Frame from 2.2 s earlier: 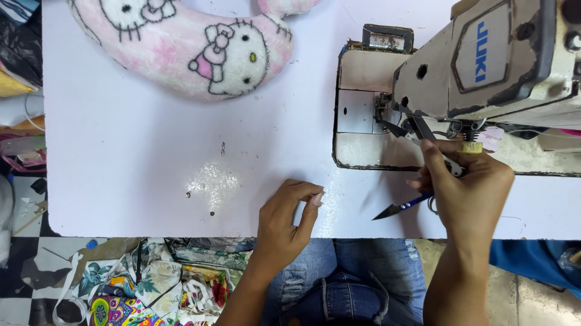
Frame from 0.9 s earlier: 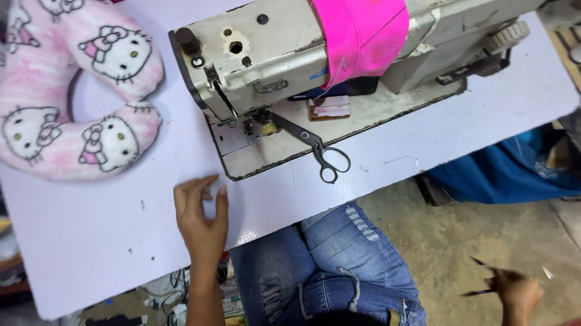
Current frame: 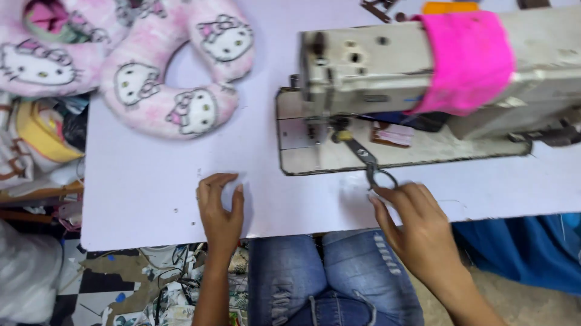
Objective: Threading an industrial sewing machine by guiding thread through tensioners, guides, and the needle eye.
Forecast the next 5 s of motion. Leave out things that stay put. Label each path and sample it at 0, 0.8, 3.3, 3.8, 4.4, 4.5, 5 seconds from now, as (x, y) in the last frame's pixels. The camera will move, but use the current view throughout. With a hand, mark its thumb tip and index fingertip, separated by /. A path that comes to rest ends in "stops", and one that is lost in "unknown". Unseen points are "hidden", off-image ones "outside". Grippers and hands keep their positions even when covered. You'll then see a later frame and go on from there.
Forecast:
left hand: (238, 187)/(237, 177) (194, 193)/(195, 185) (414, 212)/(415, 213) (403, 214)/(403, 220) (279, 279)/(277, 284) (256, 302)/(256, 305) outside
right hand: (375, 205)/(379, 192) (275, 157)/(281, 161) unknown

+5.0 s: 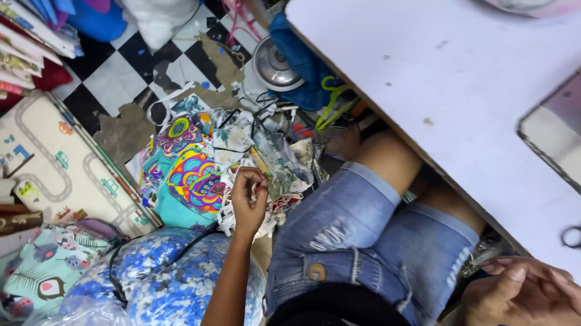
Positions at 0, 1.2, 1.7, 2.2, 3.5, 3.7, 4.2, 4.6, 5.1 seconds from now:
small sewing needle: hidden (277, 147) (276, 154) (273, 163) (286, 173) (286, 174) (286, 174) (286, 167) (290, 166)
left hand: (263, 179)/(261, 183) (269, 153)/(273, 147) (268, 158)/(267, 149) (261, 162)/(260, 161) (273, 173)/(277, 168) (276, 174)/(275, 168) (286, 179)/(281, 171) (284, 168)/(277, 159) (293, 170)/(286, 161)
right hand: (524, 266)/(555, 271) (283, 151)/(280, 146) (285, 159)/(283, 157) (286, 167)/(285, 166) (299, 177)/(298, 178) (300, 181)/(297, 179) (293, 176)/(291, 177) (301, 170)/(294, 171) (299, 169)/(294, 169)

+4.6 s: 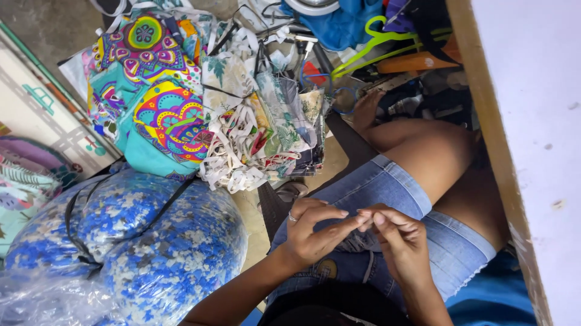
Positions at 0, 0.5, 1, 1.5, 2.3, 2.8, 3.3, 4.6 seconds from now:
small sewing needle: (360, 215) (368, 219) (366, 217) (366, 215) (349, 221) hidden hidden hidden
left hand: (361, 221)/(360, 217) (373, 226)/(372, 221) (367, 221)/(366, 221) (365, 219)/(368, 219) (352, 224)/(341, 229) (302, 176)/(291, 170) (225, 10)/(225, 8) (475, 254)/(490, 244)
right hand: (376, 219)/(362, 212) (377, 221)/(369, 220) (372, 224)/(369, 219) (372, 224)/(370, 216) (353, 229)/(359, 222) (386, 165)/(387, 164) unknown

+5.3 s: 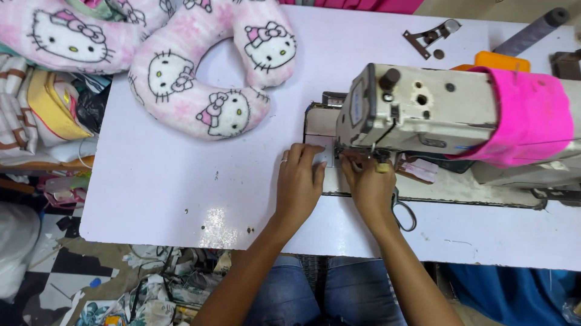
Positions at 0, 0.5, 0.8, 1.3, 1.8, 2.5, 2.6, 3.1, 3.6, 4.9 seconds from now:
left hand: (321, 164)/(323, 151) (309, 158)/(313, 146) (308, 159)/(311, 148) (308, 159)/(312, 153) (327, 194)/(333, 182) (330, 162)/(331, 151) (344, 170)/(333, 149) (342, 179)/(342, 156) (296, 174)/(302, 152) (306, 178)/(311, 160)
right hand: (341, 153)/(353, 161) (340, 144)/(348, 150) (352, 153)/(362, 160) (334, 159)/(346, 163) (341, 196)/(346, 184) (358, 198)/(352, 189) (357, 195)/(352, 187) (355, 179)/(349, 167) (346, 171)/(338, 157) (346, 190)/(333, 172)

